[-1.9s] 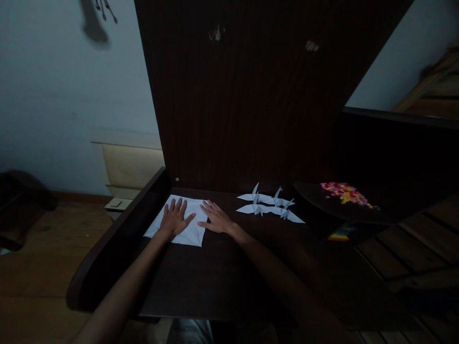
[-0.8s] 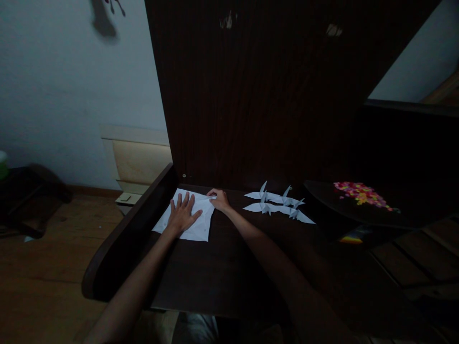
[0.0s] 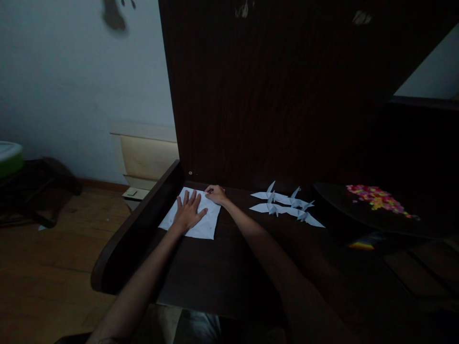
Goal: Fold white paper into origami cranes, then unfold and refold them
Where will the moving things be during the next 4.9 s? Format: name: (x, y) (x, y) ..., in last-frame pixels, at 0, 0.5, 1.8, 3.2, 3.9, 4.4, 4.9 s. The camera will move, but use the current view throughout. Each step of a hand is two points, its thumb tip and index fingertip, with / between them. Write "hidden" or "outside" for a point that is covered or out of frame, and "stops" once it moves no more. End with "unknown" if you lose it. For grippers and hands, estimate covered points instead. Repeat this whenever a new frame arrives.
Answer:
flat creased white paper sheet: (194, 213) (195, 214) (194, 214) (195, 202) stops
white origami paper crane: (271, 207) (271, 207) (271, 207) (271, 207) (271, 208) (254, 211) (232, 210)
left hand: (207, 209)/(200, 195) (207, 208)/(203, 195) (205, 231)/(200, 205) (210, 202)/(202, 187) (195, 188)/(194, 189) (210, 205)/(208, 194) (234, 214)/(231, 201)
right hand: (207, 196)/(204, 194) (208, 205)/(204, 199) (212, 225)/(216, 198) (272, 204)/(274, 199) (274, 209)/(273, 205) (261, 210)/(258, 210) (238, 216)/(231, 213)

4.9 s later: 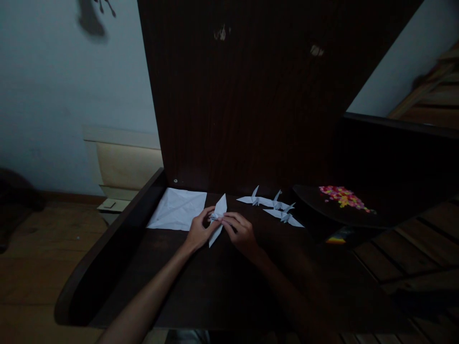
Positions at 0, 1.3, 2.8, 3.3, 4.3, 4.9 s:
white origami paper crane: (218, 217) (209, 212) (219, 208) (221, 208) (213, 214) (216, 214)
left hand: (220, 221)/(218, 208) (206, 210)/(212, 204) (206, 209)/(206, 204) (214, 218)/(207, 205) (207, 212)/(195, 199) (208, 209)/(205, 207)
right hand: (224, 223)/(218, 221) (222, 216)/(222, 209) (225, 204)/(227, 208) (225, 200)/(225, 204) (218, 199)/(221, 204) (222, 199)/(226, 203)

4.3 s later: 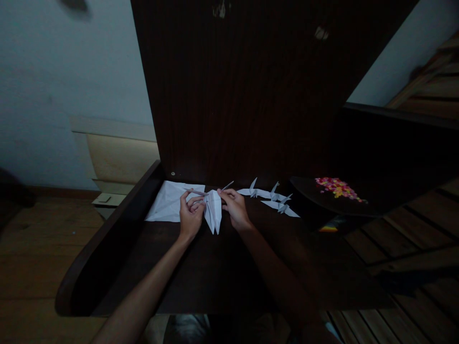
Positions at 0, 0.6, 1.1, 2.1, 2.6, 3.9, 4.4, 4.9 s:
left hand: (206, 203)/(194, 191) (208, 201)/(205, 199) (207, 201)/(205, 203) (205, 201)/(202, 205) (208, 202)/(204, 208) (215, 208)/(206, 205) (212, 209)/(210, 209) (204, 204)/(204, 201)
right hand: (218, 190)/(220, 195) (222, 190)/(225, 195) (222, 189)/(226, 193) (228, 197)/(224, 188) (229, 198)/(223, 194) (221, 197)/(222, 202) (217, 202)/(217, 207) (219, 199)/(217, 203)

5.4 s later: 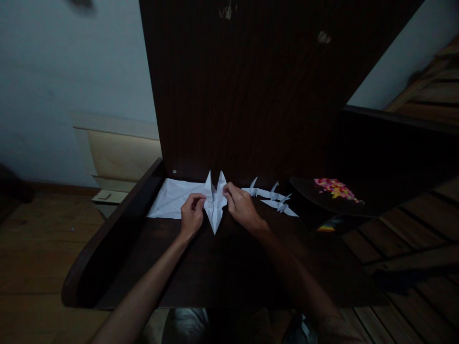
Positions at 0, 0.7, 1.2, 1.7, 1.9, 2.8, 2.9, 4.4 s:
white origami paper crane: (215, 203) (216, 192) (214, 193) (210, 193) (210, 191) (209, 192) (210, 192) (205, 186)
left hand: (203, 199)/(205, 199) (207, 202)/(205, 198) (202, 197)/(201, 201) (200, 197)/(200, 202) (202, 198)/(198, 201) (201, 199)/(201, 202) (201, 199)/(200, 204) (202, 201)/(196, 194)
right hand: (225, 193)/(221, 195) (219, 205)/(204, 196) (224, 203)/(213, 196) (217, 205)/(209, 200) (213, 207)/(205, 201) (218, 207)/(213, 200) (218, 207)/(215, 199) (216, 192)/(216, 189)

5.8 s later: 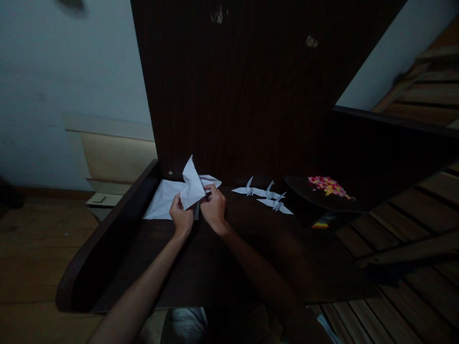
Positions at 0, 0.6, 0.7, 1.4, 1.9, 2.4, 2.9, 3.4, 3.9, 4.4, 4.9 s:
white origami paper crane: (196, 187) (199, 189) (199, 189) (203, 193) (204, 193) (209, 195) (213, 202) (213, 201) (214, 201) (212, 199) (211, 196)
left hand: (195, 199)/(189, 195) (194, 203)/(189, 194) (194, 203)/(188, 194) (197, 195)/(194, 192) (193, 196)/(195, 192) (199, 198)/(200, 199) (203, 203)/(205, 197) (201, 198)/(203, 197) (199, 197)/(200, 199) (200, 197)/(199, 198) (197, 194)/(197, 191)
right hand: (203, 194)/(201, 191) (202, 191)/(203, 187) (202, 192)/(203, 186) (214, 197)/(210, 185) (220, 192)/(219, 181) (224, 178)/(226, 181) (222, 192)/(222, 180) (227, 193)/(226, 190) (231, 189)/(229, 192) (230, 185)/(230, 189) (226, 184)/(227, 189)

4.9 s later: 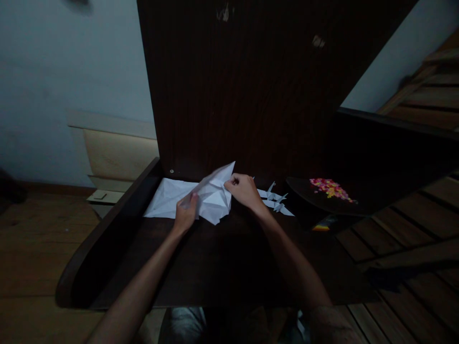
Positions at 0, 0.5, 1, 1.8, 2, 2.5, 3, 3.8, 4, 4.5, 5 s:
white origami paper crane: (212, 196) (211, 203) (209, 204) (213, 221) (209, 218) (207, 217) (206, 208) (202, 200) (204, 199) (205, 200) (204, 205)
left hand: (198, 193)/(198, 190) (197, 192)/(200, 197) (191, 190)/(191, 195) (209, 207)/(206, 212) (207, 204)/(202, 212) (204, 205)/(204, 208) (203, 197)/(201, 199) (204, 199)/(201, 202) (204, 199)/(201, 202) (201, 200)/(199, 201) (201, 196)/(199, 196)
right hand: (228, 184)/(228, 189) (223, 192)/(225, 195) (228, 192)/(227, 194) (221, 203)/(222, 206) (218, 201)/(219, 204) (216, 195)/(217, 198) (213, 195)/(212, 194) (213, 190)/(212, 191) (216, 188)/(215, 190) (214, 191)/(214, 188) (212, 196)/(214, 194)

